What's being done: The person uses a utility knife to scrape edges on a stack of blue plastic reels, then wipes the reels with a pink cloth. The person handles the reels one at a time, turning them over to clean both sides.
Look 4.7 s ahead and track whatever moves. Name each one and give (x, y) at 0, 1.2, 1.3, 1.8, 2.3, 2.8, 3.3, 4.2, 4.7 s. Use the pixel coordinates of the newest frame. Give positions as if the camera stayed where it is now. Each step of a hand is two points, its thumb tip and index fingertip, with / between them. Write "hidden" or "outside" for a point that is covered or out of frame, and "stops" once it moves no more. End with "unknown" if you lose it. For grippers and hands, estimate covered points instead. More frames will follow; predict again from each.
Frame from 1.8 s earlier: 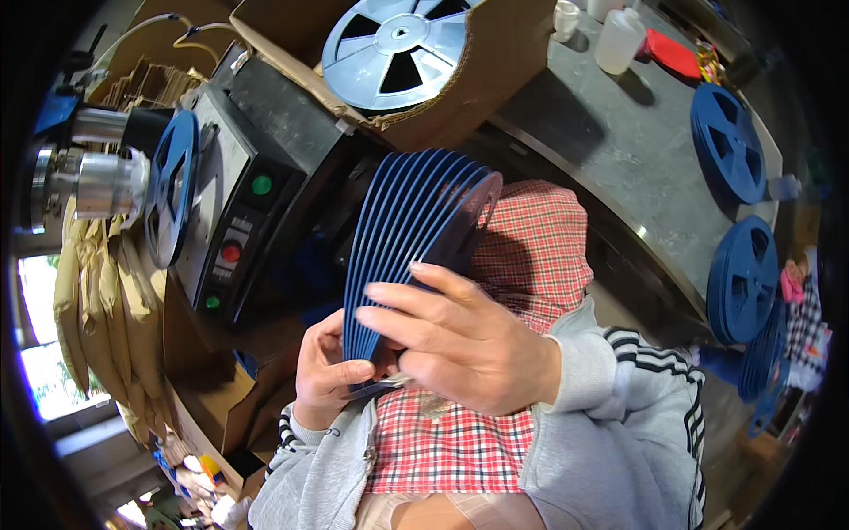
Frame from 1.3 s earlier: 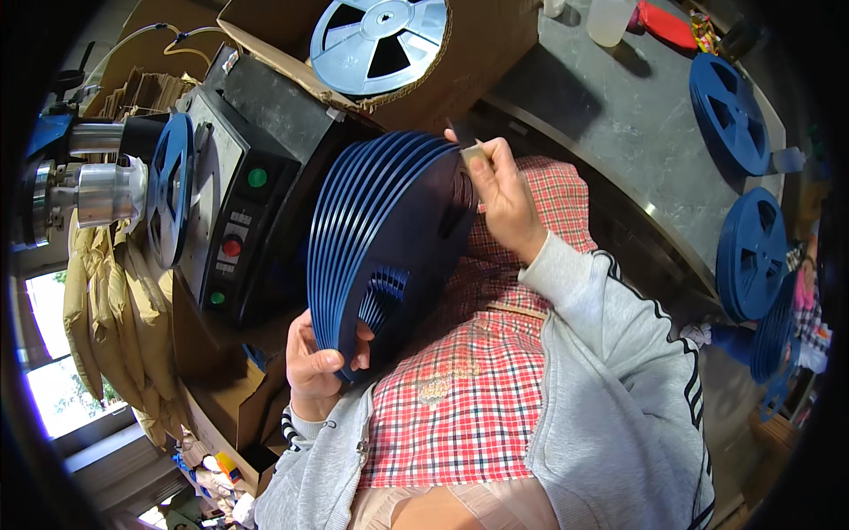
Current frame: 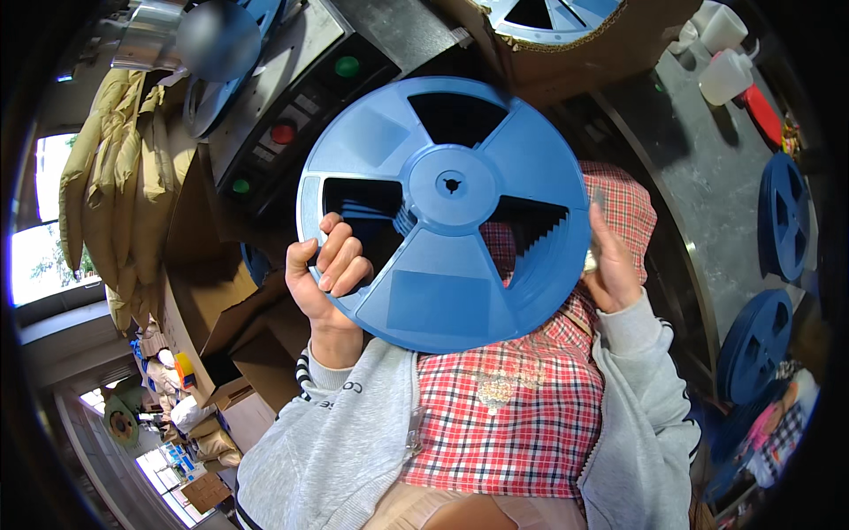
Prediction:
stack of blue plastic reels: (448, 205) (426, 216) (428, 217) (446, 209) (623, 269) (642, 224) (633, 219) (596, 221) (564, 204)
utility knife with pale handle: (592, 245) (568, 194) (570, 197) (622, 254) (671, 286) (723, 327) (730, 295) (718, 257) (585, 271)
left hand: (308, 240)/(321, 227) (301, 227)/(317, 240) (303, 227)/(319, 241) (316, 194)/(343, 199) outside (641, 27)/(652, 40) (558, 163)/(564, 169) (559, 236)/(564, 198) (492, 262)/(512, 219)
right hand: (598, 200)/(574, 222) (541, 200)/(546, 216) (543, 202)/(546, 218) (580, 249)/(604, 260) (587, 413)/(592, 338) (654, 334)/(691, 302) (671, 297)/(704, 288) (697, 253)/(675, 267) (564, 266)/(560, 282)

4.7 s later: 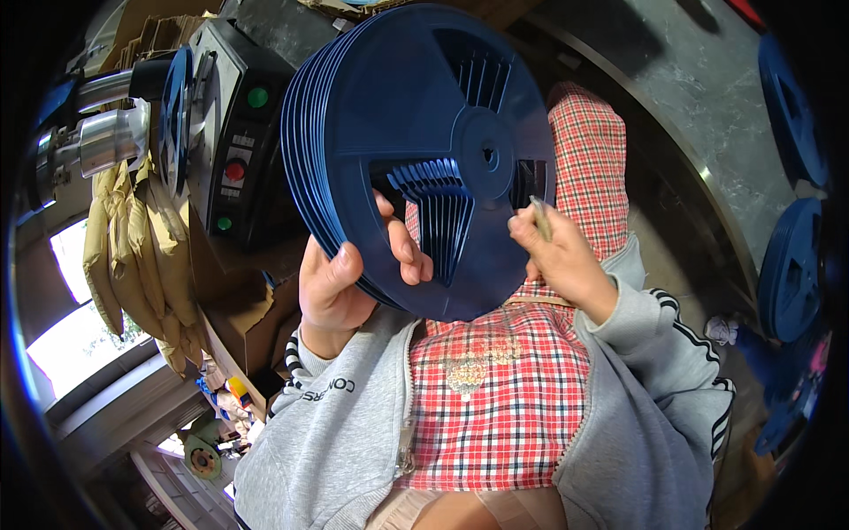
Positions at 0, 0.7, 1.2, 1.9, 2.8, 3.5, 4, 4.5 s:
stack of blue plastic reels: (431, 159) (409, 149) (622, 106) (777, 137) (762, 141) (752, 132) (721, 122) (528, 111)
utility knife with pale handle: (541, 219) (490, 195) (673, 217) (705, 221) (688, 204) (694, 190) (709, 206) (627, 221)
left hand: (338, 253)/(383, 196) (344, 298)/(385, 226) (613, 260)/(591, 117) (760, 152)/(756, 125) (730, 182)/(727, 147) (709, 175)/(711, 147) (674, 92)/(684, 88) (412, 119)/(466, 102)
right hand: (508, 219)/(516, 237) (450, 234)/(473, 217) (639, 213)/(646, 226) (693, 198)/(685, 199) (676, 203)/(689, 203) (686, 202)/(705, 193) (701, 212)/(716, 205) (629, 245)/(626, 197)

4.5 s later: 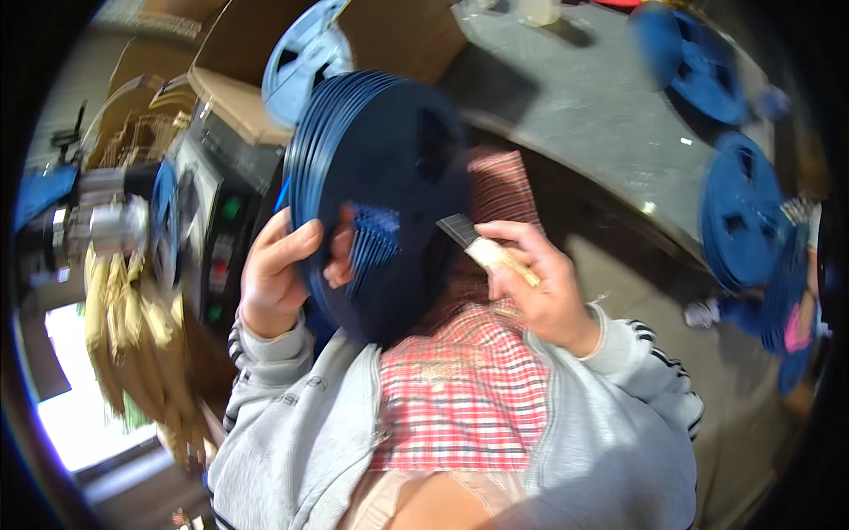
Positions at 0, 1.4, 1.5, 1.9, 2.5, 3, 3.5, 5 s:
stack of blue plastic reels: (381, 201) (306, 248) (306, 248) (308, 249) (309, 251) stops
utility knife with pale handle: (486, 249) (389, 316) (390, 320) (386, 317) (381, 308) (377, 315) (374, 315) (365, 307)
left hand: (309, 226)/(348, 206) (272, 313)/(310, 286) (271, 312)/(310, 287) (274, 315)/(313, 290) (273, 318)/(312, 293) (271, 322)/(306, 288) (271, 324)/(306, 288) (266, 330)/(302, 294)
right hand: (493, 265)/(480, 232) (395, 316)/(382, 304) (396, 320)/(385, 307) (391, 313)/(382, 302) (386, 309)/(379, 301) (382, 316)/(373, 309) (381, 309)/(373, 302) (376, 312)/(366, 308)

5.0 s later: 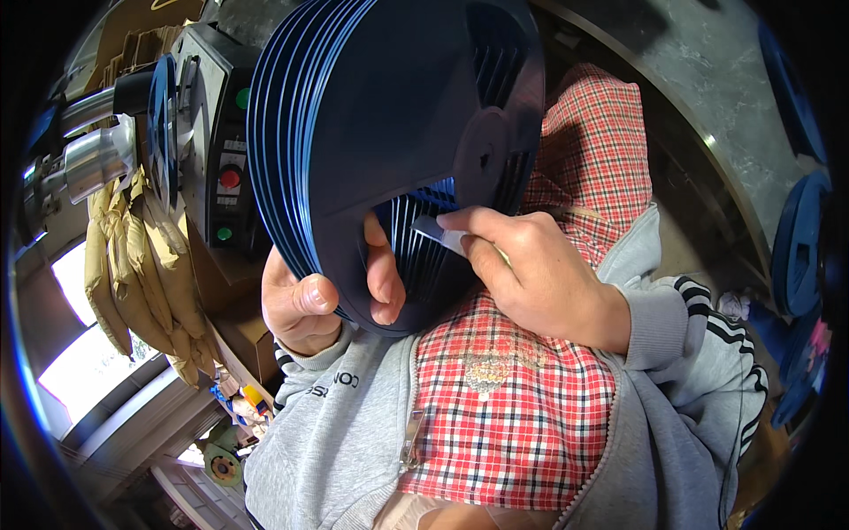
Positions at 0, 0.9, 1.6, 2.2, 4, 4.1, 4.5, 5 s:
stack of blue plastic reels: (405, 152) (414, 150) (396, 132) (403, 157) (397, 186) (395, 187) (396, 196) (409, 158)
utility knife with pale handle: (454, 240) (434, 258) (528, 263) (705, 101) (712, 99) stops
left hand: (308, 296)/(370, 225) (298, 297)/(365, 227) (262, 283)/(348, 237) (293, 237)/(295, 254) (301, 251)/(305, 263) (301, 251)/(305, 263) (301, 266)/(306, 271) (325, 252)/(329, 263)
right hand: (473, 251)/(452, 239) (449, 257)/(434, 248) (543, 261)/(511, 225) (702, 98)/(701, 96) unknown

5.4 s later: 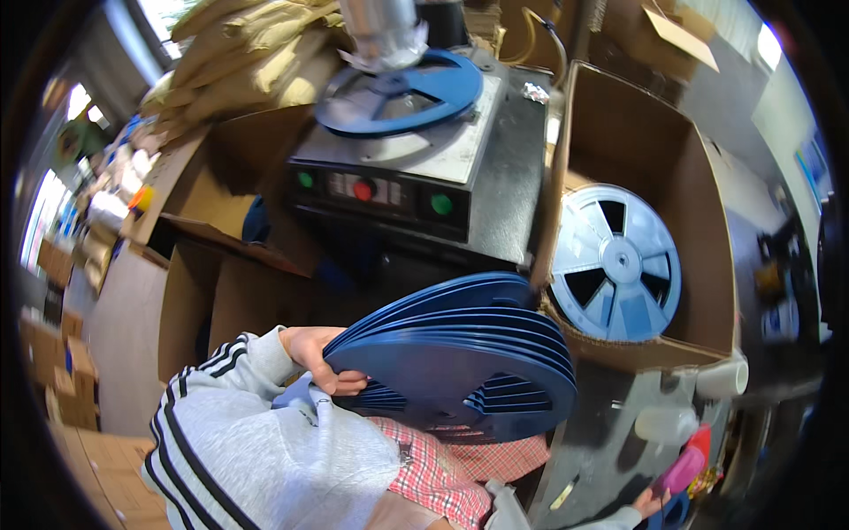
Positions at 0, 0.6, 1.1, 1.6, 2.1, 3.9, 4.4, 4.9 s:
stack of blue plastic reels: (451, 364) (450, 404) (489, 466) (495, 448) (490, 455) (496, 445) (499, 457) (498, 496)
pink cloth pad: (681, 470) outside outside (472, 484) (553, 496) (441, 505) (478, 522) outside
single blue plastic reel: hidden hidden hidden hidden hidden hidden (504, 456) (504, 495)
left hand: (332, 393)/(341, 377) (281, 371)/(316, 369) (455, 419)/(455, 416) (443, 404)/(440, 400) (446, 414)/(444, 409) (466, 389)/(444, 394) (473, 402)/(463, 403) (489, 442)/(498, 421)
right hand: (668, 485)/(670, 476) outside outside (465, 475)/(496, 480) (559, 466)/(573, 476) (438, 507)/(458, 504) (474, 508)/(500, 504) outside

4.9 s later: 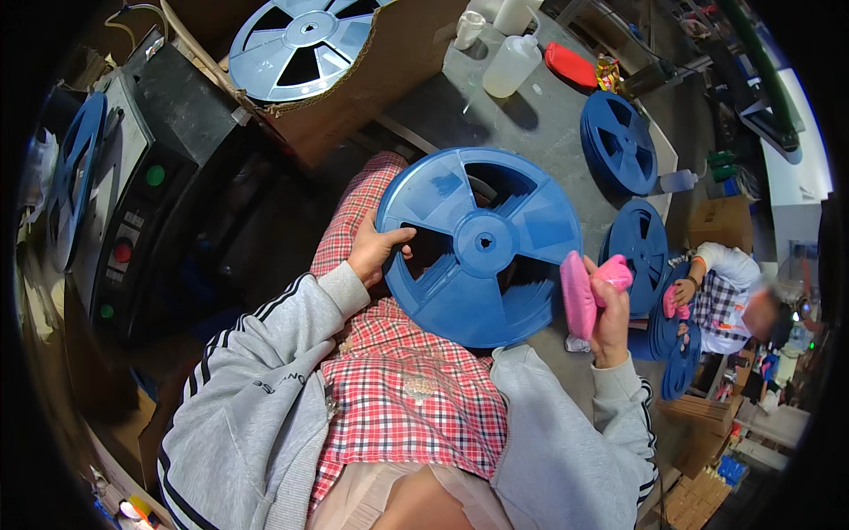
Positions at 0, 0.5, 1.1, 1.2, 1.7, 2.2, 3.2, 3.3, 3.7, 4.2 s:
stack of blue plastic reels: (483, 249) (484, 232) (467, 244) (468, 245) (460, 238) (464, 242) (472, 244) stops
pink cloth pad: (588, 291) (409, 294) (464, 328) (490, 306) (409, 148) (420, 177) (438, 306) (486, 252) (500, 178) (451, 296)
single blue plastic reel: (484, 242) (289, 224) (278, 245) (278, 241) (280, 232) (281, 234) (286, 239) (288, 238) (290, 241) (295, 238)
left hand: (413, 230)/(398, 212) (403, 216)/(410, 224) (390, 216)/(388, 227) (392, 217)/(388, 229) (388, 215)/(381, 226) (373, 195)/(386, 225) (383, 201)/(397, 225) (387, 202)/(401, 227) (391, 203)/(402, 219) (394, 203)/(404, 228)
right hand: (598, 280)/(588, 256) (411, 304)/(413, 259) (466, 337)/(465, 312) (493, 317)/(504, 296) (415, 158)/(424, 143) (430, 181)/(441, 162) (446, 308)/(443, 281) (483, 265)/(495, 240) (507, 189)/(516, 170) (464, 303)/(463, 286)

